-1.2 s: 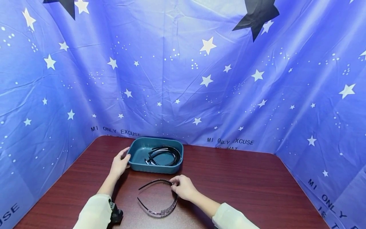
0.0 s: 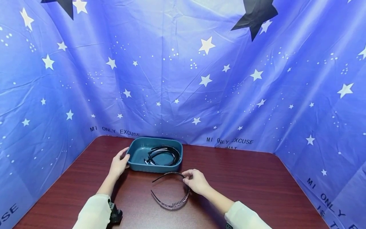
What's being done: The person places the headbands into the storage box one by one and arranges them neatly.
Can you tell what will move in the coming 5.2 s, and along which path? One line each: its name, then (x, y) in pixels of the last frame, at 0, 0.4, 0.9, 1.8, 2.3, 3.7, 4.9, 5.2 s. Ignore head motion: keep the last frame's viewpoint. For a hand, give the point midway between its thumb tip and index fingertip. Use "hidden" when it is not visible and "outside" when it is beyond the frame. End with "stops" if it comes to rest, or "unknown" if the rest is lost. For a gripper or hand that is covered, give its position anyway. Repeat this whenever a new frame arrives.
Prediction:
dark toothed headband with pinkish decoration: (171, 191) (174, 190) (179, 187) (190, 182) (197, 176) (196, 165) (189, 159) (187, 158)
right hand: (185, 180) (188, 178) (193, 176) (205, 173) (212, 168) (211, 158) (203, 152) (201, 151)

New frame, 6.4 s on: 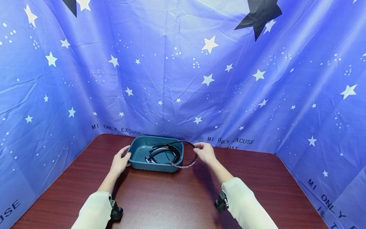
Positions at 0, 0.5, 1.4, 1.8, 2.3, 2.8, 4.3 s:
dark toothed headband with pinkish decoration: (182, 155) (178, 155) (172, 154) (171, 154) stops
right hand: (196, 148) (192, 147) (186, 147) (184, 146) stops

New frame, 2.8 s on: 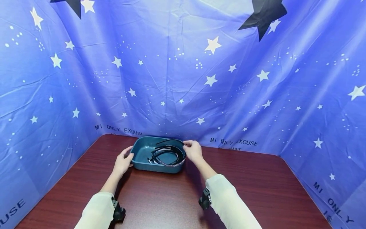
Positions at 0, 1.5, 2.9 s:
right hand: (185, 145) (184, 146) (194, 146)

